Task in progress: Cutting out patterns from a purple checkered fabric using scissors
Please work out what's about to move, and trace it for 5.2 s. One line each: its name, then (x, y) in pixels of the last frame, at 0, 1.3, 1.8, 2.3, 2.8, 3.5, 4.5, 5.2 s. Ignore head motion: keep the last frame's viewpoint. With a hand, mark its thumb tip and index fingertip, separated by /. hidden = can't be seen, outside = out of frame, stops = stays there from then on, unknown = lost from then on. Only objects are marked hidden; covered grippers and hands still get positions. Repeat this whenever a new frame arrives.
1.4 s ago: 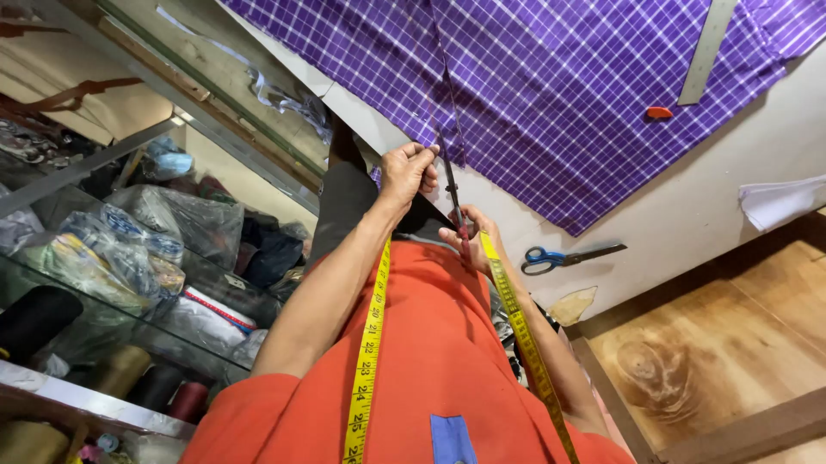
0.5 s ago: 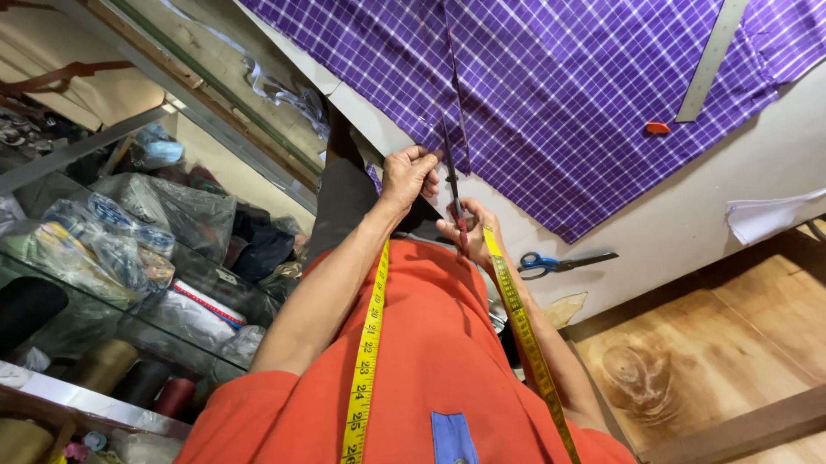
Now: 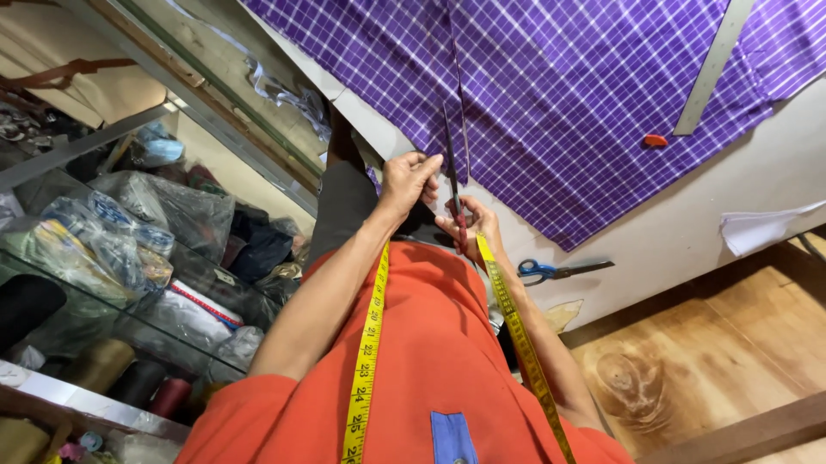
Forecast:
red-handled tailor's scissors: (453, 174) (448, 148) (445, 129) (441, 112) (436, 88) (434, 68) (422, 21) outside
triangular purple checkered fabric piece: (377, 58) (366, 45) (363, 39) (359, 34) (354, 30) (349, 14) outside outside
left hand: (441, 157)/(437, 167) (425, 153)/(425, 155) (424, 154)/(425, 155) (421, 157)/(426, 156) (417, 159)/(424, 155) (419, 156)/(422, 159) stops
right hand: (438, 221)/(446, 206) (432, 190)/(441, 176) (425, 178)/(435, 166) (422, 156)/(433, 147) (416, 140)/(427, 130) (411, 118)/(428, 111) (399, 79)/(416, 74) (395, 55)/(415, 46)

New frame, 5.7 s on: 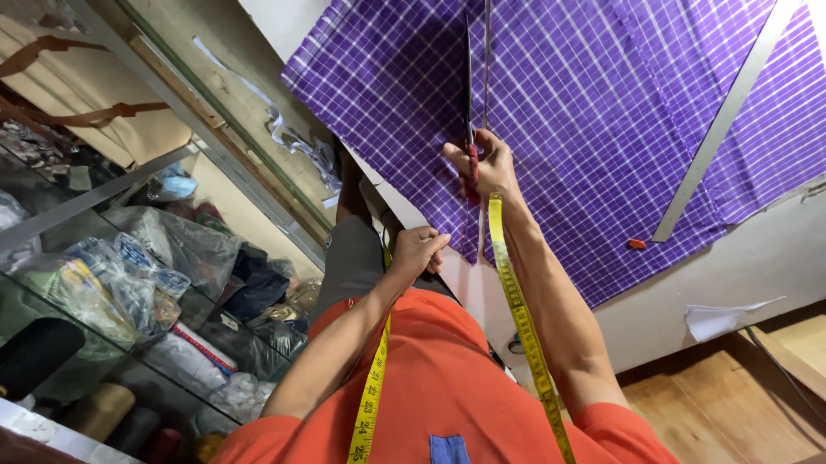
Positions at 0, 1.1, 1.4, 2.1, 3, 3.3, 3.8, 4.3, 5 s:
red-handled tailor's scissors: (469, 106) (468, 68) (469, 47) (466, 28) outside outside outside (522, 116) (470, 219)
left hand: (448, 236)/(443, 239) (448, 237)/(445, 241) (447, 237)/(445, 241) (449, 236)/(444, 248) (450, 236)/(447, 247) (449, 236)/(444, 251) (448, 236)/(445, 249) (448, 238)/(443, 240) (291, 70)/(278, 72)
right hand: (442, 153)/(457, 147) (442, 109)/(456, 112) (440, 83)/(454, 84) (436, 70)/(448, 71) (433, 31)/(449, 30) (433, 32)/(450, 37) (442, 11)/(448, 7) (496, 156)/(507, 159) (440, 261)/(452, 249)

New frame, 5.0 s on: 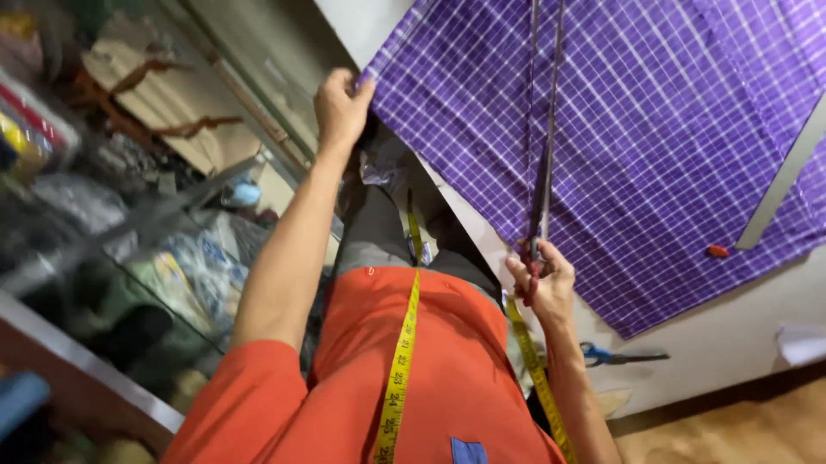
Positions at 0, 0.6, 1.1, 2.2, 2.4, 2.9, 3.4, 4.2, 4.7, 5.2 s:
red-handled tailor's scissors: (538, 219) (414, 194) (392, 200) (335, 148) (336, 141) (335, 129) (343, 124) (362, 98) (375, 78) (394, 53)
triangular purple checkered fabric piece: (465, 103) (462, 74) (453, 87) (454, 95) (455, 94) (456, 94) (460, 85) stops
left hand: (370, 80)/(358, 83) (383, 94)/(379, 100) (367, 87)/(370, 81) (365, 82)/(363, 79) (367, 83)/(363, 81) (366, 80)/(362, 81) (367, 83)/(363, 84) (362, 85)/(363, 85) (362, 82)/(362, 82) (354, 86)/(357, 85)
right hand: (507, 261)/(519, 249) (381, 226)/(396, 217) (358, 240)/(376, 222) (296, 173)/(309, 165) (296, 159)/(310, 156) (297, 139)/(308, 144) (305, 135)/(316, 140) (319, 112)/(332, 112) (335, 94)/(347, 96) (355, 68)/(364, 73)

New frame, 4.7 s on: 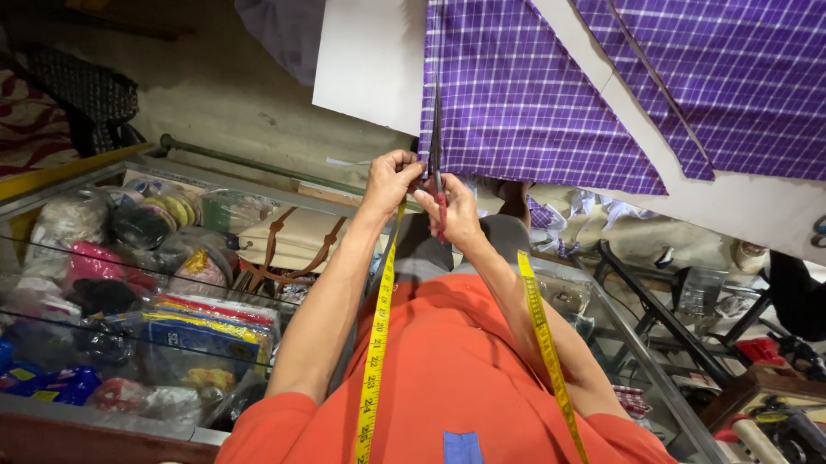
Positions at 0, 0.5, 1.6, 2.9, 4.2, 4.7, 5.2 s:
red-handled tailor's scissors: (435, 157) (438, 131) (437, 76) (468, 4) outside outside outside
triangular purple checkered fabric piece: (508, 107) (509, 103) (514, 105) (527, 95) stops
long purple checkered fabric band: (640, 80) (640, 80) (640, 80) (640, 80) outside outside outside
thin purple fabric offcut: hidden (428, 101) (430, 75) (411, 149) hidden hidden hidden
left hand: (425, 163)/(424, 162) (419, 167)/(420, 164) (426, 167)/(423, 169) (405, 225)/(401, 227) outside outside outside
right hand: (416, 194)/(423, 185) (419, 168)/(425, 162) (414, 117)/(425, 115) (451, 39)/(449, 50) (452, 36)/(464, 45) outside/(460, 6) outside/(465, 1)

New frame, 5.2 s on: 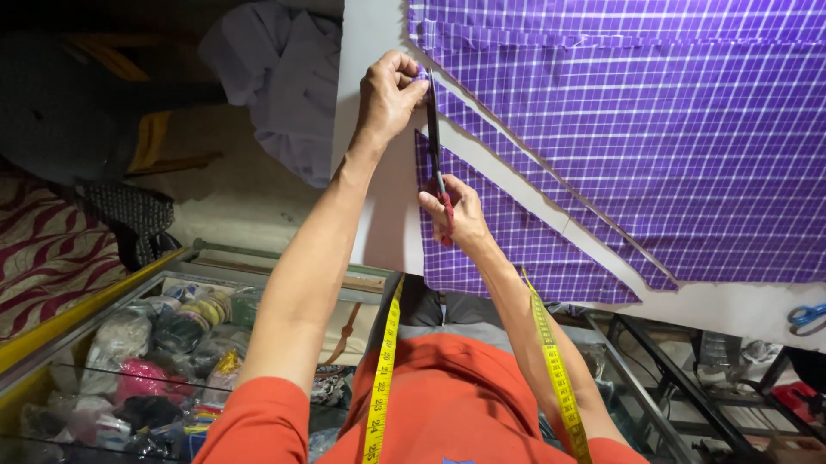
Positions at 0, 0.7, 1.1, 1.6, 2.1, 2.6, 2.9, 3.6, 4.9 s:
red-handled tailor's scissors: (435, 155) (445, 167) (444, 157) (442, 146) (441, 122) (439, 163) (439, 162) (429, 108) (425, 15)
large purple checkered fabric panel: (658, 126) (658, 126) (658, 126) (656, 129) (657, 127) (662, 123) (663, 125) (650, 123) (648, 112)
left hand: (425, 83)/(417, 77) (408, 30)/(405, 34) (430, 47)/(423, 44) (428, 48)/(428, 37) (428, 51)/(425, 37) (431, 32)/(401, 27) (426, 27)/(414, 25) (418, 37)/(407, 21) (411, 43)/(404, 22)
right hand: (418, 197)/(436, 198) (428, 208)/(442, 209) (427, 202)/(438, 200) (426, 191)/(441, 193) (421, 167)/(433, 169) (426, 208)/(439, 209) (426, 208)/(441, 210) (411, 150)/(421, 153) (399, 36)/(424, 57)

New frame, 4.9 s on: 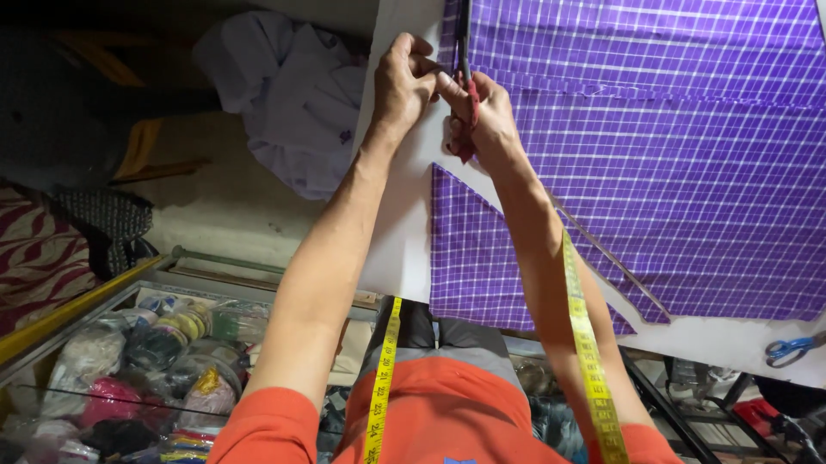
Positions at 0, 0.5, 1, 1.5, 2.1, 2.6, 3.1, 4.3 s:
red-handled tailor's scissors: (465, 58) (469, 24) (488, 50) (648, 250) (722, 336) (682, 377) (728, 344) (701, 315)
triangular purple checkered fabric piece: (490, 273) (490, 273) (490, 273) (490, 273) (510, 274) (497, 282) (500, 284) (505, 290)
large purple checkered fabric panel: (671, 165) (668, 161) (681, 188) stops
thin purple fabric offcut: (448, 32) (450, 16) (432, 52) (341, 212) (303, 277) stops
left hand: (435, 76)/(431, 55) (443, 70)/(432, 52) (431, 84)/(424, 63) (336, 350)/(330, 331) (533, 322)/(526, 300) (524, 326)/(521, 329) (496, 314)/(496, 321) (437, 325)/(436, 320)
right hand: (438, 76)/(458, 96) (440, 28)/(456, 58) (462, 31)/(470, 52) (609, 279)/(629, 272) (694, 365)/(713, 355) (675, 415)/(685, 391) (713, 374)/(727, 360) (699, 346)/(728, 330)

